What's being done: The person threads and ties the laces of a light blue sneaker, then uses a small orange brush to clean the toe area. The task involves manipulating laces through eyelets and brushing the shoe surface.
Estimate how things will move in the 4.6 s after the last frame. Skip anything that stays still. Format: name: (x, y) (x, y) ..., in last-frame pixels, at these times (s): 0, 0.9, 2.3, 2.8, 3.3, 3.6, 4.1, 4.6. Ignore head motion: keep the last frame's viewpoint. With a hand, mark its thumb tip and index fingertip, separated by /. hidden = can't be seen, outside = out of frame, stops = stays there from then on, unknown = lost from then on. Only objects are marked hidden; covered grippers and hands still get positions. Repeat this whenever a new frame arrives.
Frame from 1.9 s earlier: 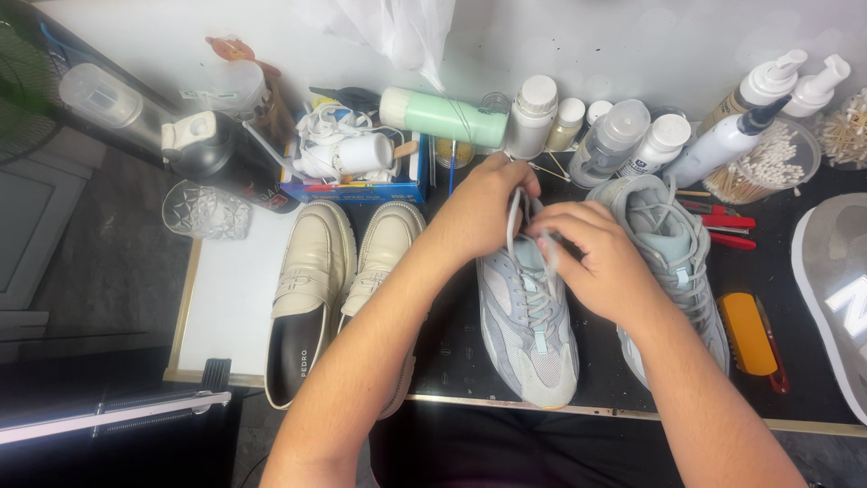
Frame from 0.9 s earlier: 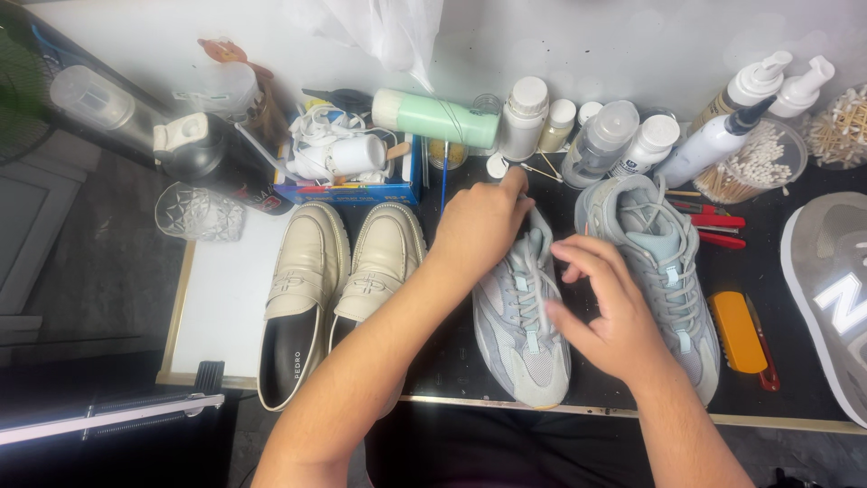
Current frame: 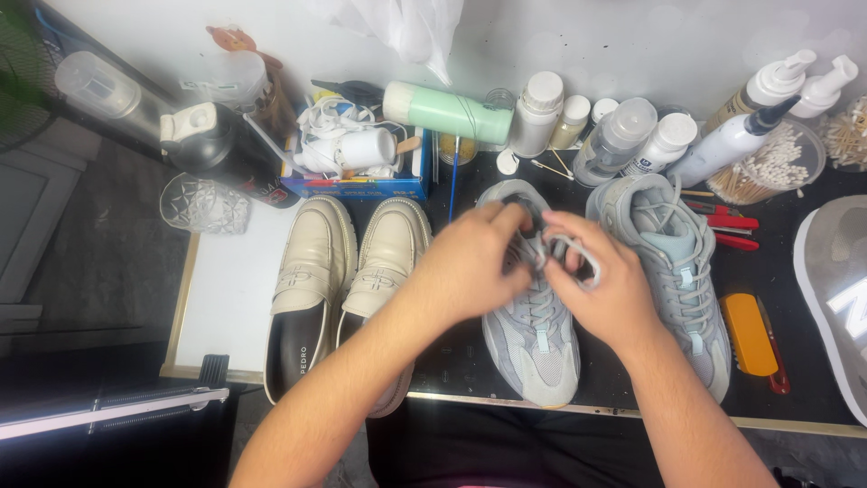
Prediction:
light blue sneaker: (528, 298) (529, 301) (528, 299) (527, 297) (534, 292) (585, 296) (519, 332) (507, 338)
left hand: (518, 264)/(518, 227) (507, 217)/(511, 206) (529, 234)/(532, 204) (541, 252)/(548, 214) (535, 238)/(543, 207) (526, 238)/(529, 212) (501, 397)/(495, 350) (510, 423)/(472, 339)
right hand: (545, 266)/(547, 214) (558, 247)/(550, 227) (538, 274)/(547, 227) (529, 285)/(558, 201) (543, 389)/(604, 300) (651, 369)/(712, 307) (629, 306)/(629, 255) (738, 335)/(759, 315)

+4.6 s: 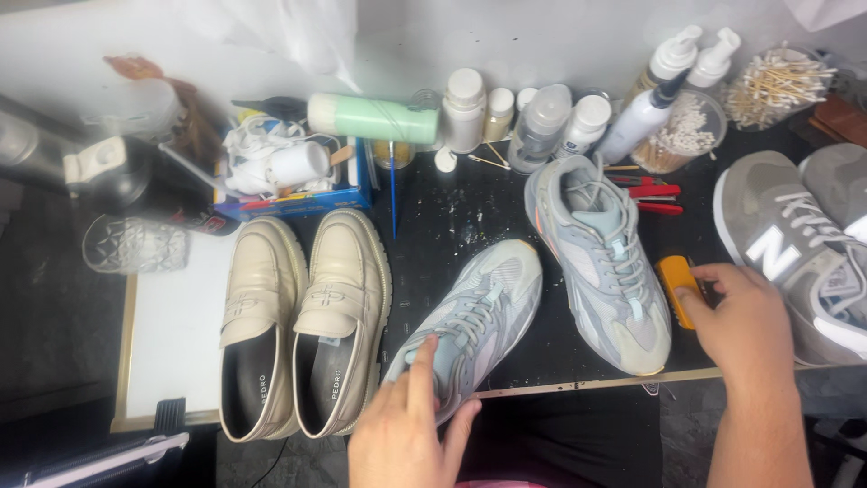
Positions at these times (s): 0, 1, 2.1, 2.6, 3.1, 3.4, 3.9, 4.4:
light blue sneaker: (465, 329) (444, 341) (442, 335) (444, 332) (450, 339) stops
small orange brush: (680, 289) (454, 239) (484, 256) (519, 275) (502, 274) (502, 270) (488, 285) (496, 262)
left hand: (476, 412)/(431, 335) (464, 372)/(421, 301) (465, 362)/(430, 293) (455, 374)/(447, 288) (480, 355)/(444, 256) stops
right hand: (679, 294)/(695, 272) (449, 251)/(450, 223) (488, 277)/(477, 243) (514, 290)/(512, 259) (499, 285)/(495, 258) (501, 282)/(492, 260) (487, 295)/(478, 273) (489, 277)/(485, 255)

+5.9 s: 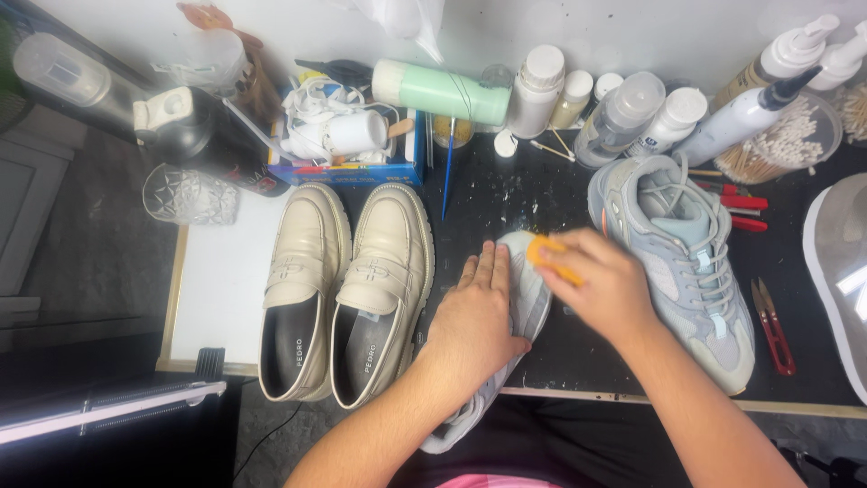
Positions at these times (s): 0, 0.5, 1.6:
small orange brush: (554, 260) (544, 277) (560, 276)

